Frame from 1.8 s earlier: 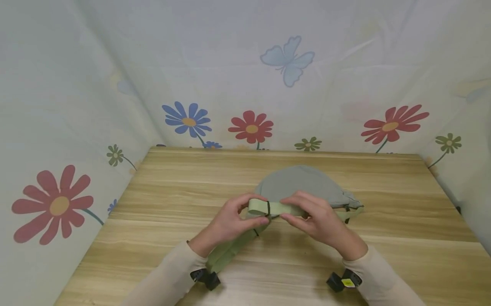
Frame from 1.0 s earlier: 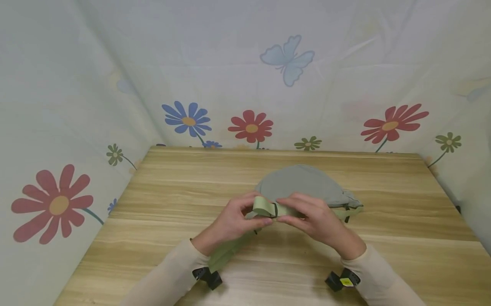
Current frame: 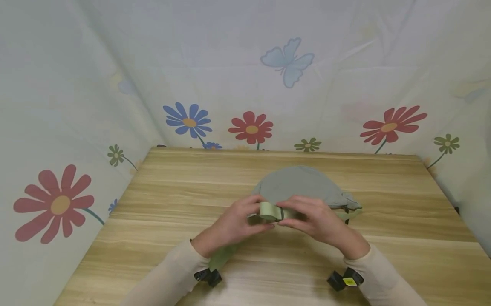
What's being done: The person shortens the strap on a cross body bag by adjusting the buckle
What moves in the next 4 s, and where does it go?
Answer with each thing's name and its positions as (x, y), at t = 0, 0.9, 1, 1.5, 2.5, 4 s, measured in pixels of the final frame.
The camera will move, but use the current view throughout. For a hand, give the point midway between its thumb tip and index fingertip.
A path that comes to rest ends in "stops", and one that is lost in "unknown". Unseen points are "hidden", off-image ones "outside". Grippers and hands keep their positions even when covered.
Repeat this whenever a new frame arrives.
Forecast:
gray-green crossbody bag with strap: (296, 188) (295, 188) (295, 188) (294, 189) (293, 186) (282, 195)
left hand: (268, 220) (251, 215) (245, 217) (227, 221) (265, 211) (258, 190)
right hand: (272, 214) (279, 209) (280, 209) (280, 211) (277, 207) (289, 190)

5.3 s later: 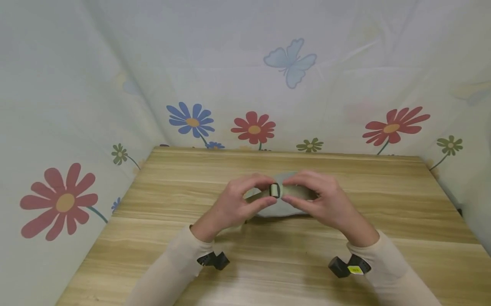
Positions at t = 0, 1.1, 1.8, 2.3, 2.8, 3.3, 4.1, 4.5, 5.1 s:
left hand: (271, 194) (268, 195) (262, 190) (269, 194) (266, 192) (263, 191) (265, 190) (270, 195) (273, 199)
right hand: (277, 193) (278, 196) (289, 193) (281, 195) (291, 194) (296, 196) (289, 196) (285, 197) (284, 198)

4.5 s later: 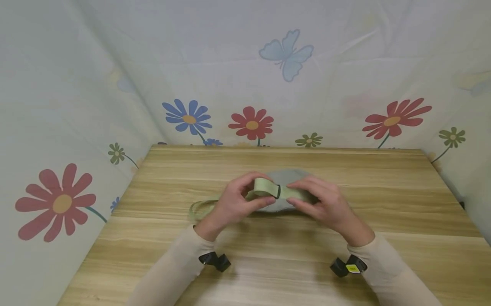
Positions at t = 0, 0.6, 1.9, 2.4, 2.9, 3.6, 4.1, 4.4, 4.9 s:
left hand: (267, 192) (271, 196) (273, 199) (268, 202) (256, 201) (231, 205) (238, 203) (278, 199) (275, 199)
right hand: (283, 194) (281, 196) (284, 200) (284, 200) (290, 201) (293, 195) (289, 195) (285, 196) (294, 197)

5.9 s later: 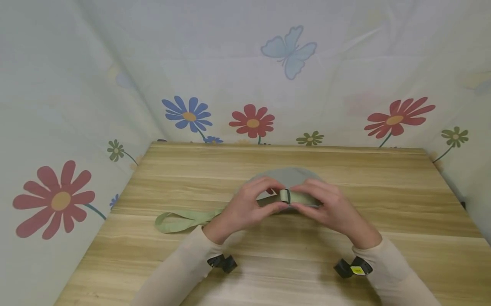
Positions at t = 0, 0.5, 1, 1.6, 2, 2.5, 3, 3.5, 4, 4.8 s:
left hand: (280, 198) (276, 194) (278, 196) (282, 198) (280, 200) (281, 202) (276, 200) (267, 199) (248, 195) (269, 201)
right hand: (286, 198) (296, 195) (292, 197) (288, 196) (288, 196) (286, 198) (288, 198) (290, 197) (300, 194) (294, 193)

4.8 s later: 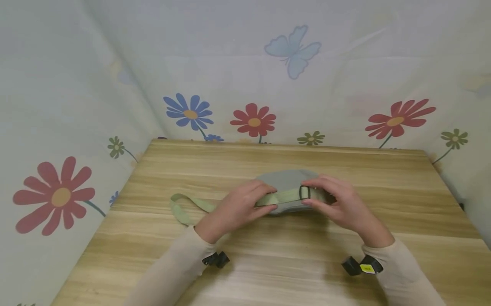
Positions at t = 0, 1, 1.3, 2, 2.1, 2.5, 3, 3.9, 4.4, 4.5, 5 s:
left hand: (270, 200) (251, 201) (244, 200) (234, 206) (234, 206) (228, 207) (223, 209) (206, 199) (205, 180) (201, 184) (214, 203)
right hand: (296, 193) (310, 191) (327, 184) (349, 184) (350, 184) (357, 182) (359, 182) (361, 181) (361, 181) (363, 180) (354, 183)

